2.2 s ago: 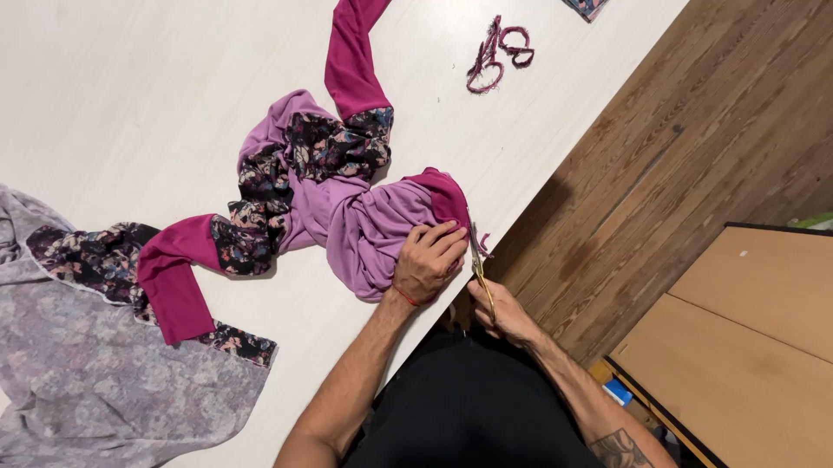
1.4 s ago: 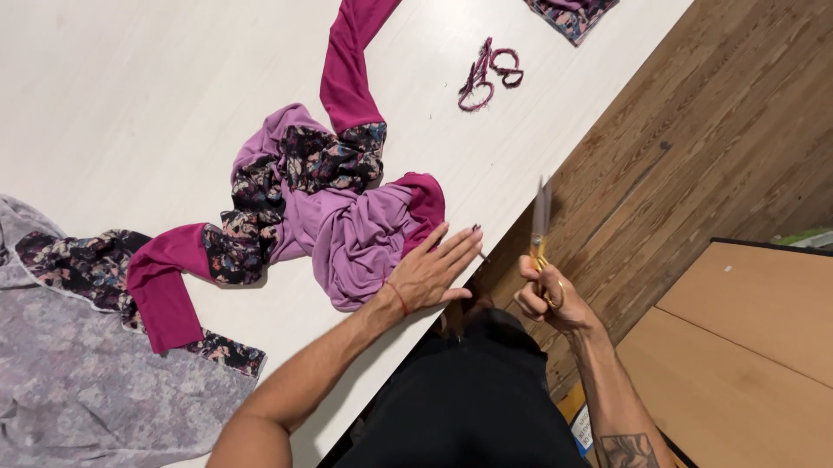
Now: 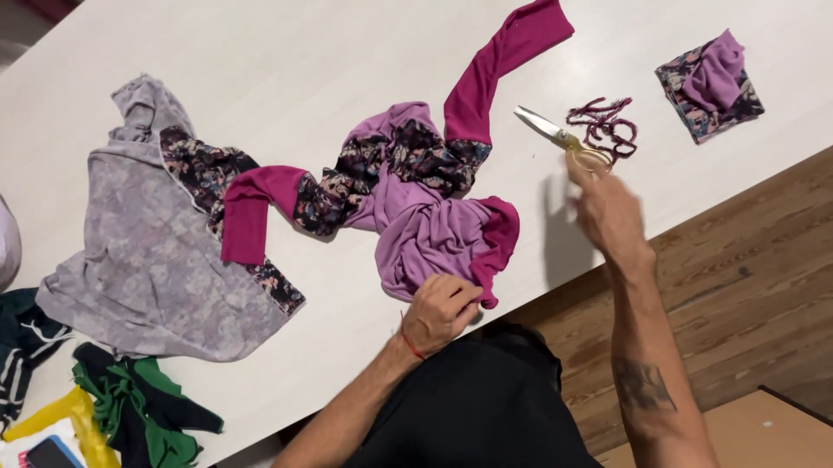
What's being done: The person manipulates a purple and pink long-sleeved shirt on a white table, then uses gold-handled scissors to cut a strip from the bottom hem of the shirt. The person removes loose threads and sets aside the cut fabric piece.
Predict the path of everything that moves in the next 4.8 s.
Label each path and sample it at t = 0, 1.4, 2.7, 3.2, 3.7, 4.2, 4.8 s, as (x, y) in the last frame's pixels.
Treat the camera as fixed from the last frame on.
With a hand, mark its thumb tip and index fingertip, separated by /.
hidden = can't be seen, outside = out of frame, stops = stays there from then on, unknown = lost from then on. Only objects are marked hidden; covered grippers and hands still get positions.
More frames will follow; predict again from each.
purple and pink long-sleeved shirt: (406, 202) (360, 225) (374, 271) (380, 300) (379, 303) (381, 305) (391, 307)
magenta hem strip: (496, 244) (418, 337) (439, 354) (445, 368) (444, 362) (472, 392) (500, 389)
left hand: (479, 301)/(480, 294) (393, 233)/(354, 271) (439, 457)/(413, 454) (442, 448)/(416, 454) (449, 436)/(414, 445) (446, 427)/(405, 439) (451, 404)/(417, 420)
right hand: (572, 204)/(562, 156) (433, 402)/(427, 375) (455, 456)/(503, 447) (475, 430)/(512, 431) (471, 422)/(506, 426) (472, 391)/(506, 411) (504, 366)/(512, 389)

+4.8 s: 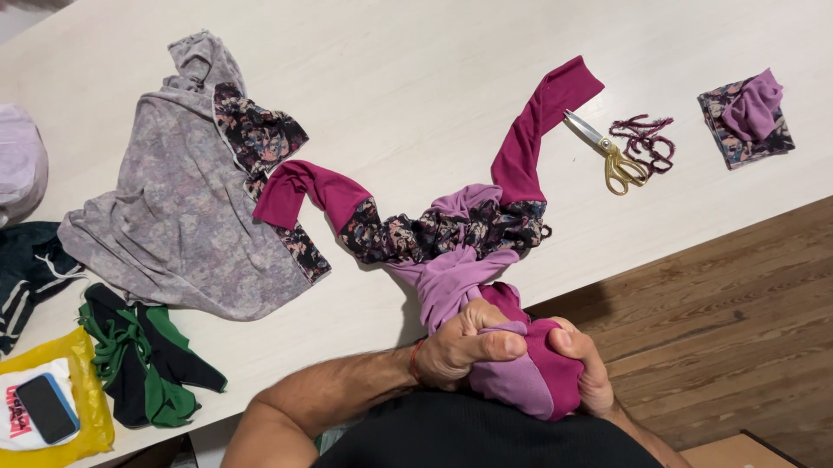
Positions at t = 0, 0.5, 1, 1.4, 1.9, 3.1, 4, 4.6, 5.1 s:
purple and pink long-sleeved shirt: (453, 260) (455, 233) (489, 239) (483, 250) (476, 246) (475, 246) (468, 266) (475, 261) (494, 267)
magenta hem strip: (547, 354) (518, 294) (496, 303) (527, 315) (514, 323) (511, 296) (532, 317) (547, 289) (549, 257)
left hand: (522, 343)/(481, 360) (531, 311)/(545, 235) (493, 261)/(481, 281) (515, 308)/(504, 322) (529, 318)/(515, 294) (529, 328)/(515, 320) (527, 349)/(498, 368) (533, 315)/(518, 333) (500, 228)/(506, 231)
right hand: (555, 331)/(558, 356) (531, 327)/(530, 312) (528, 328)/(554, 328) (569, 299)/(590, 305) (539, 309)/(559, 292) (511, 299)/(529, 324) (551, 304)/(505, 324) (575, 279)/(514, 279) (561, 293)/(586, 297)

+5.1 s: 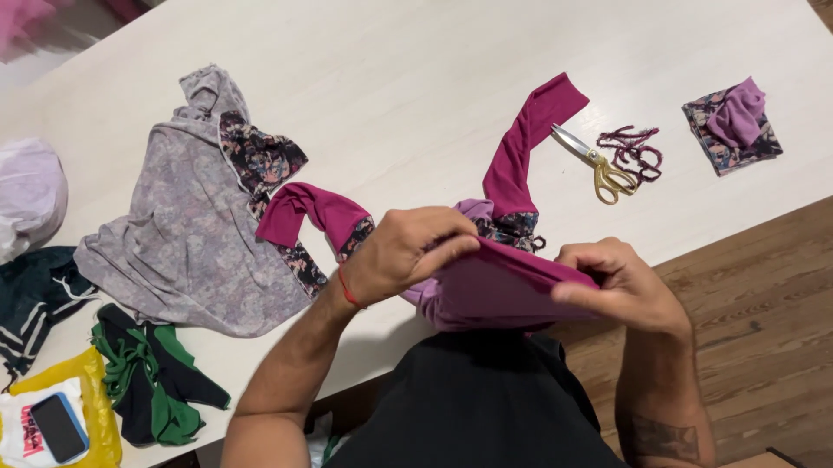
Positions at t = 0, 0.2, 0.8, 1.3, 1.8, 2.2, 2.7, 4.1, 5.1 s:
purple and pink long-sleeved shirt: (475, 276) (477, 264) (392, 201) (377, 266) (378, 237) (382, 256) (405, 263) (413, 249) (421, 241)
magenta hem strip: (527, 264) (503, 231) (314, 219) (435, 250) (445, 263) (475, 284) (495, 297) (505, 246) (493, 253)
left hand: (476, 237)/(483, 240) (439, 205)/(453, 219) (64, 226)/(59, 218) (427, 279)/(442, 200) (465, 306)/(469, 281) (477, 299)/(476, 303) (459, 321)/(488, 310) (512, 291)/(500, 272) (496, 271)/(473, 286)
right hand: (543, 299)/(567, 303) (555, 277)/(558, 256) (511, 227)/(523, 188) (475, 226)/(473, 245) (493, 285)/(483, 272) (496, 276)/(497, 296) (523, 287)/(474, 290) (507, 261)/(517, 285) (495, 264)/(517, 290)

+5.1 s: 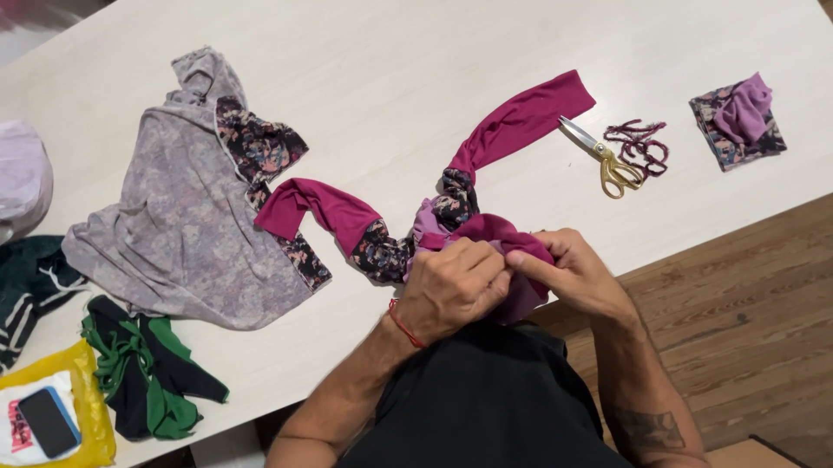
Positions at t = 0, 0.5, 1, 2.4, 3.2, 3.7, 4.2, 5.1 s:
purple and pink long-sleeved shirt: (436, 234) (432, 247) (448, 264) (451, 229) (445, 247) (444, 241) (441, 233) (409, 252)
magenta hem strip: (510, 247) (514, 241) (615, 202) (516, 221) (552, 197) (496, 189) (484, 215) (621, 163)
left hand: (515, 266)/(490, 280) (517, 303)/(498, 322) (433, 341)/(442, 334) (492, 251)/(483, 260) (398, 249)/(391, 232) (476, 233)/(477, 226) (468, 236)/(462, 244) (171, 287)/(188, 295)
right hand: (510, 258)/(532, 284) (538, 218)/(523, 249) (667, 146)/(655, 186) (497, 212)/(499, 228) (593, 139)/(575, 154) (475, 222)/(488, 203) (468, 210)/(477, 221) (702, 101)/(691, 112)

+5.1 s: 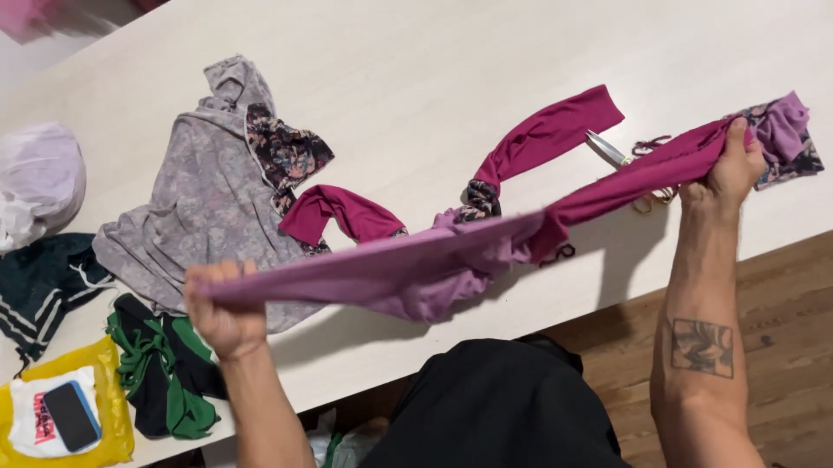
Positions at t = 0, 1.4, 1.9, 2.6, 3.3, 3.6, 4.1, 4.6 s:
purple and pink long-sleeved shirt: (436, 257) (431, 227) (425, 244) (423, 248) (427, 244) (420, 241) (425, 233) (439, 243)
magenta hem strip: (651, 175) (540, 190) (632, 269) (540, 233) (560, 235) (539, 238) (561, 294) (617, 244)
left hand: (204, 284)/(218, 292) (497, 264)/(487, 267) (318, 286)/(316, 301) (380, 209)/(374, 222) (435, 230)/(433, 198) (495, 270)/(494, 275) (455, 248)/(463, 272) (358, 190)/(368, 209)
right hand: (740, 115)/(728, 126) (501, 273)/(511, 269) (712, 273)/(720, 297) (561, 225)/(568, 211) (471, 269)/(481, 259) (494, 289)/(515, 291) (589, 267)/(591, 292) (719, 218)/(699, 207)

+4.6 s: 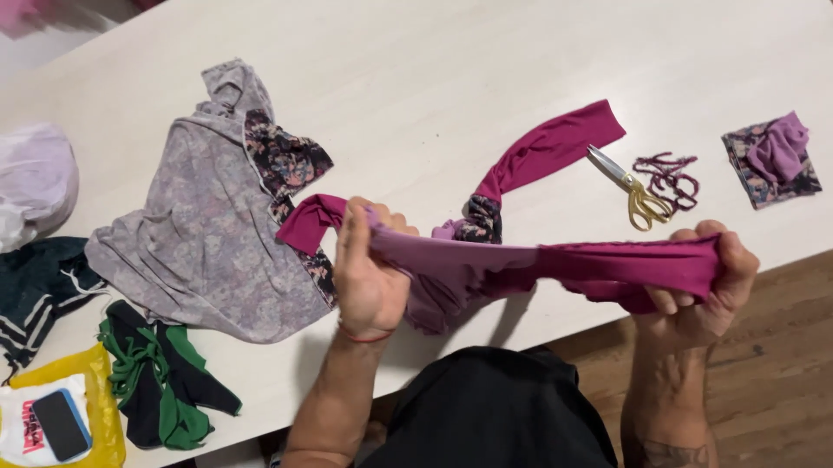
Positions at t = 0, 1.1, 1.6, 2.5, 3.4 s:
purple and pink long-sleeved shirt: (445, 266) (437, 267) (430, 252) (437, 262) (424, 261)
magenta hem strip: (625, 270) (503, 274) (528, 292) (702, 267) (579, 255)
left hand: (364, 212)/(373, 230) (411, 245)/(402, 222) (503, 278)/(500, 278) (262, 198)/(285, 223) (365, 198)/(363, 209)
right hand: (728, 246)/(707, 236) (480, 282)/(483, 286) (508, 284)/(526, 307) (832, 265)/outside (453, 248)/(456, 241)

